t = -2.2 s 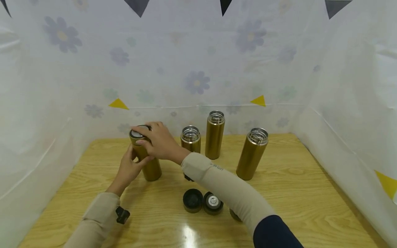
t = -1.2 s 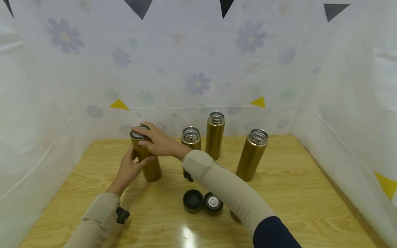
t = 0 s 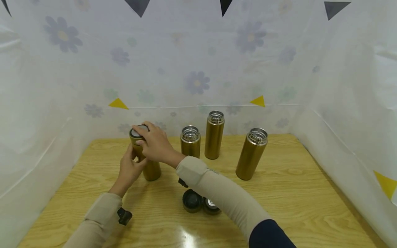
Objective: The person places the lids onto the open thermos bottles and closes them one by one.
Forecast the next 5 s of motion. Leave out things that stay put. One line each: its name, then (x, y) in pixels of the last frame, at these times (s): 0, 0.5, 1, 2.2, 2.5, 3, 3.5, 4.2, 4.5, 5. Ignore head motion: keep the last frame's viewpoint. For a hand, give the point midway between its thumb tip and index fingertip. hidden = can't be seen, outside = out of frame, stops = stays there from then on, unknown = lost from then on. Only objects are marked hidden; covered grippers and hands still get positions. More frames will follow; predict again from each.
left hand: (147, 148) (146, 147) (148, 147) (149, 155) (159, 160) (182, 159) (191, 160) (194, 160) stops
right hand: (136, 133) (136, 134) (136, 134) (210, 188) (206, 195) (202, 200) (200, 202) (197, 199) (192, 200) (193, 203)

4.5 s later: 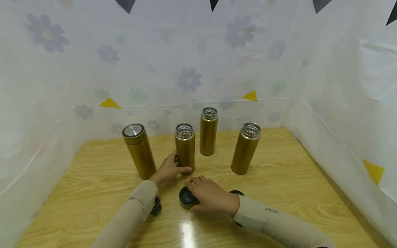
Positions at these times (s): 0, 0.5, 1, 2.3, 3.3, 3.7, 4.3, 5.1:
gold thermos lid with silver top: (189, 197) (188, 198) (187, 199) (210, 142) (201, 121) (191, 121) (185, 128) hidden
right hand: (188, 197) (190, 200) (189, 200) (211, 140) (202, 115) (188, 118) (180, 127) unknown

